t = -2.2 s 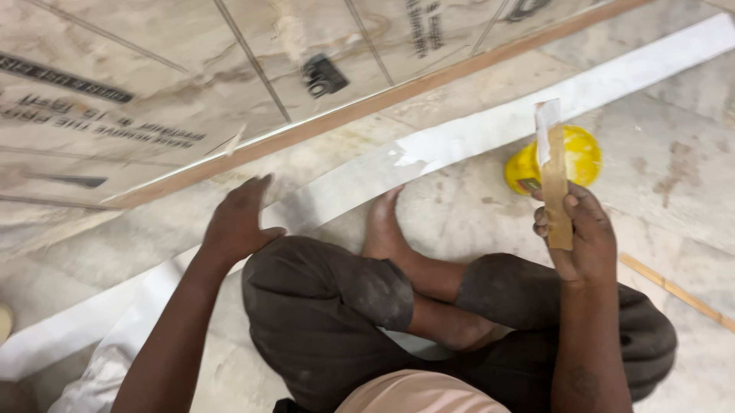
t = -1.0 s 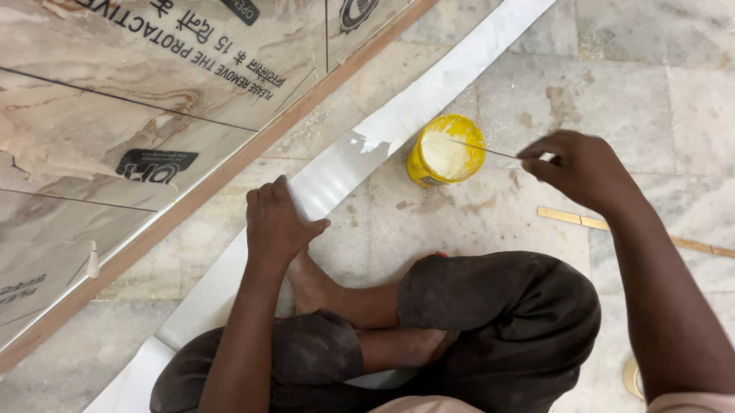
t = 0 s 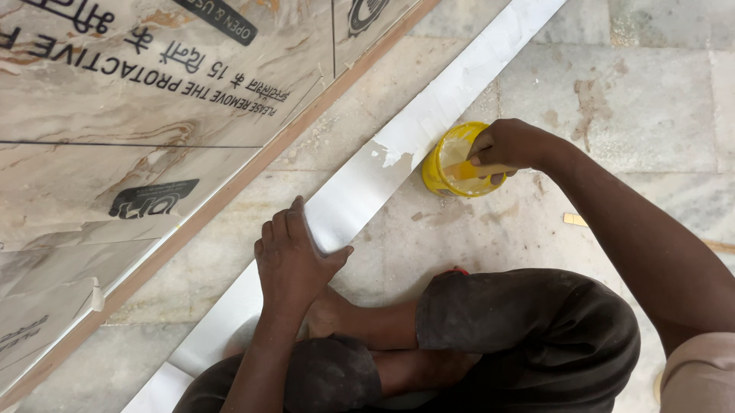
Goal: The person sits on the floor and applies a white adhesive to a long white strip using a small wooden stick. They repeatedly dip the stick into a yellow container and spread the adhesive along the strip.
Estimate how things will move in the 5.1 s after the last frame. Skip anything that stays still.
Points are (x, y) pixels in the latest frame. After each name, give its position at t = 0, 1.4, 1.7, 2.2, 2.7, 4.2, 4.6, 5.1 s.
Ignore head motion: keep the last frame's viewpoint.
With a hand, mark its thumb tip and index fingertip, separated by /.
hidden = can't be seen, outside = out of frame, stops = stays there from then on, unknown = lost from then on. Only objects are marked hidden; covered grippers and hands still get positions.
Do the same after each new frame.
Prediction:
small flat wooden spreader stick: (477, 171) (396, 215) (473, 209) (477, 150) (468, 168) (440, 194) (385, 225) (412, 239)
long white strip: (367, 180) (360, 192) (368, 186) (375, 179) (374, 178) (366, 194) (359, 199) (358, 203)
right hand: (478, 162)/(476, 162) (420, 249)/(410, 228) (497, 227)/(485, 212) (500, 150)/(503, 151) (483, 158)/(478, 163) (478, 216)/(465, 211) (418, 265)/(398, 241) (451, 269)/(438, 250)

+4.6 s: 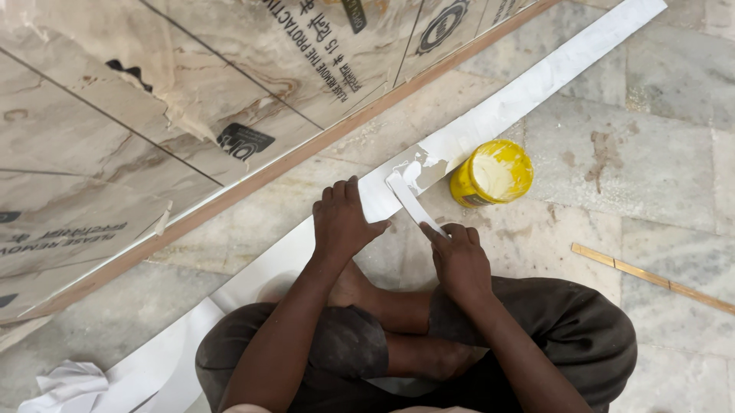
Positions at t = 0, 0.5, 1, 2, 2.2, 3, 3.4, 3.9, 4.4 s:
small flat wooden spreader stick: (416, 208) (438, 223) (449, 178) (413, 181) (382, 195) (433, 177) (431, 165) (394, 174) (416, 164)
long white strip: (396, 184) (394, 188) (377, 176) (372, 179) (371, 180) (378, 180) (378, 179) (371, 182) (378, 177)
left hand: (386, 227)/(352, 179) (375, 238)/(350, 177) (346, 230)/(317, 183) (350, 234)/(321, 186) (351, 234)/(320, 184) (353, 236)/(321, 182) stops
right hand: (439, 247)/(425, 223) (468, 252)/(459, 236) (454, 211)/(454, 194) (425, 209)/(422, 190) (408, 217)/(406, 202) (445, 200)/(442, 183) (442, 188)/(440, 173) (417, 194)/(408, 174) (444, 185)/(438, 166)

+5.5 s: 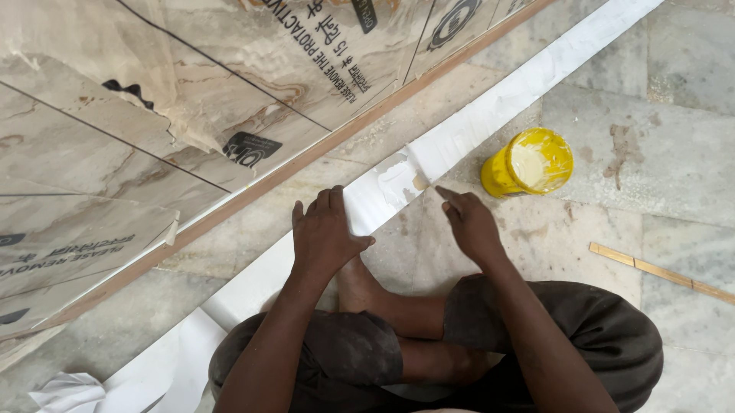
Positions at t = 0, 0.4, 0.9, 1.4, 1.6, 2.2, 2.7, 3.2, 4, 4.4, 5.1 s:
small flat wooden spreader stick: (432, 184) (414, 198) (444, 225) (399, 214) (414, 195) (402, 218) (402, 183) (451, 186) (412, 191) (375, 205) (417, 238)
long white strip: (387, 187) (390, 184) (393, 186) (390, 186) (387, 188) (389, 185) (390, 188) (390, 192) (379, 197) stops
left hand: (371, 244)/(335, 189) (370, 243)/(337, 190) (371, 242)/(338, 188) (372, 241)/(337, 191) (371, 241)/(338, 197) (372, 242)/(337, 198) (374, 244)/(338, 205) (375, 248)/(337, 208) (327, 281)/(300, 232) stops
right hand: (446, 207)/(440, 189) (436, 225)/(429, 205) (459, 249)/(453, 225) (422, 241)/(415, 220) (421, 233)/(421, 208) (427, 247)/(421, 224) (429, 211)/(419, 191) (461, 210)/(460, 194) (422, 216)/(420, 196) (395, 234)/(388, 212) (426, 259)/(421, 236)

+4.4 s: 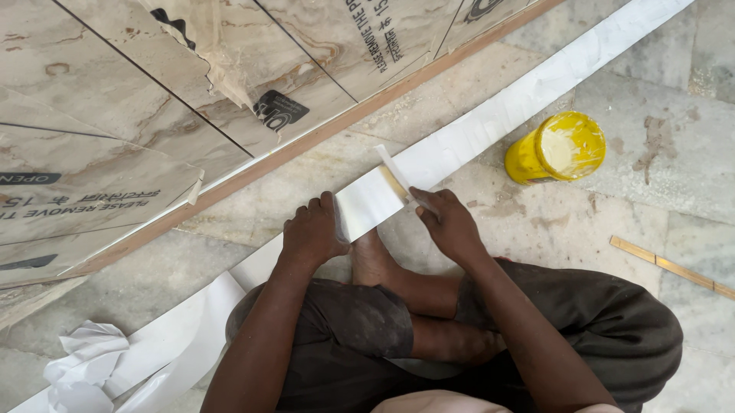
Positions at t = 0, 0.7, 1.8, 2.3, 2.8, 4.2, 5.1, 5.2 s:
small flat wooden spreader stick: (402, 181) (441, 216) (470, 220) (594, 176) (578, 185) (579, 203) (577, 173) (546, 177)
yellow adhesive container: (556, 149) (556, 149) (556, 149) (556, 149) (581, 182) (540, 173) stops
left hand: (347, 251)/(326, 202) (349, 251)/(326, 206) (349, 253)/(326, 193) (476, 209)/(468, 184) (546, 168)/(546, 156) (482, 168)/(479, 161) (331, 268)/(311, 193) (331, 270)/(313, 193)
right hand: (419, 211)/(414, 189) (448, 238)/(445, 215) (491, 264)/(485, 245) (627, 192)/(626, 195) (606, 199)/(602, 200) (608, 218)/(585, 220) (601, 200)/(584, 190) (573, 202)/(555, 195)

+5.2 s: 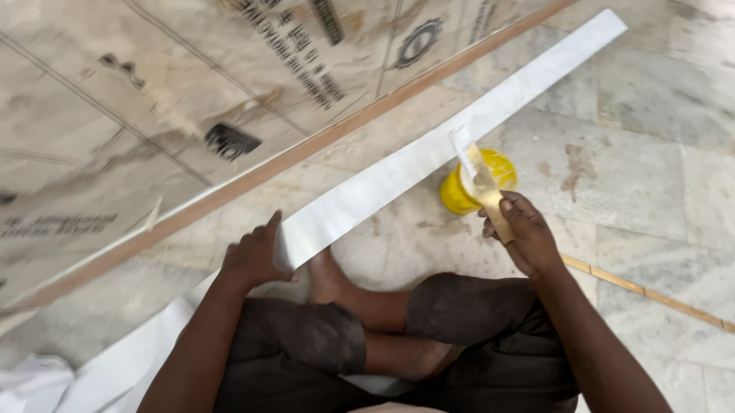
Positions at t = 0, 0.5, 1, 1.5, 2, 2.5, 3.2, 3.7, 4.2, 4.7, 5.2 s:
small flat wooden spreader stick: (482, 184) (342, 242) (383, 233) (548, 212) (512, 212) (492, 219) (492, 222) (517, 215) (513, 201) (556, 180) (475, 194)
long white strip: (350, 204) (332, 215) (333, 215) (333, 212) (333, 212) (333, 212) (333, 212) (333, 212) (333, 212) (327, 212) (323, 215)
yellow adhesive container: (478, 181) (478, 181) (478, 181) (478, 181) (491, 207) (492, 213) (495, 205) (475, 188) stops
left hand: (294, 283)/(275, 211) (295, 286)/(271, 213) (296, 274)/(267, 206) (452, 185)/(442, 180) (464, 211)/(456, 201) (471, 237)/(468, 200) (478, 234)/(469, 197) (457, 205)/(440, 186) (402, 215)/(395, 205) (286, 218)/(283, 209) (248, 283)/(228, 233)
right hand: (506, 204)/(492, 198) (365, 273)/(356, 251) (418, 253)/(408, 238) (572, 228)/(564, 228) (537, 226)/(532, 224) (507, 228)/(505, 226) (499, 220)/(491, 221) (546, 224)/(528, 227) (535, 224)/(542, 211) (552, 213)/(557, 200) (492, 214)/(459, 214)

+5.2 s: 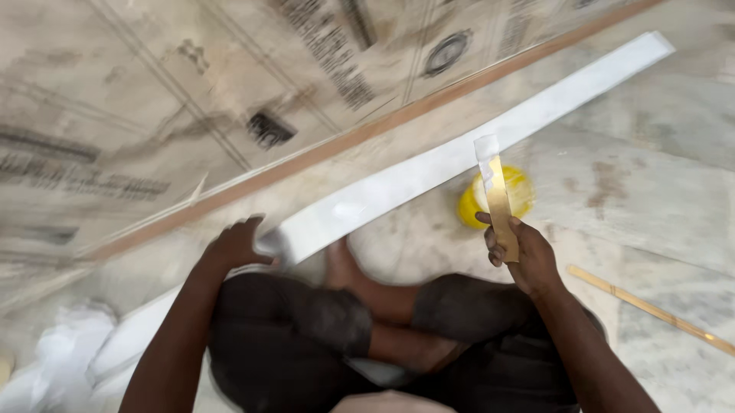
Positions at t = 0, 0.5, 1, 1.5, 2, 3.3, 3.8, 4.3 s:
small flat wooden spreader stick: (497, 198) (332, 242) (350, 238) (417, 228) (396, 233) (390, 195) (380, 179) (392, 186)
long white strip: (348, 209) (354, 206) (352, 206) (349, 203) (362, 191) stops
left hand: (273, 262)/(260, 215) (278, 280)/(263, 225) (282, 280)/(268, 230) (280, 272)/(270, 227) (299, 254)/(289, 209) (305, 242)/(294, 201) stops
right hand: (512, 219)/(479, 217) (356, 268)/(349, 246) (378, 263)/(366, 245) (429, 238)/(419, 229) (412, 240)/(398, 239) (407, 222)/(407, 204) (398, 209)/(393, 191) (408, 209)/(403, 192)

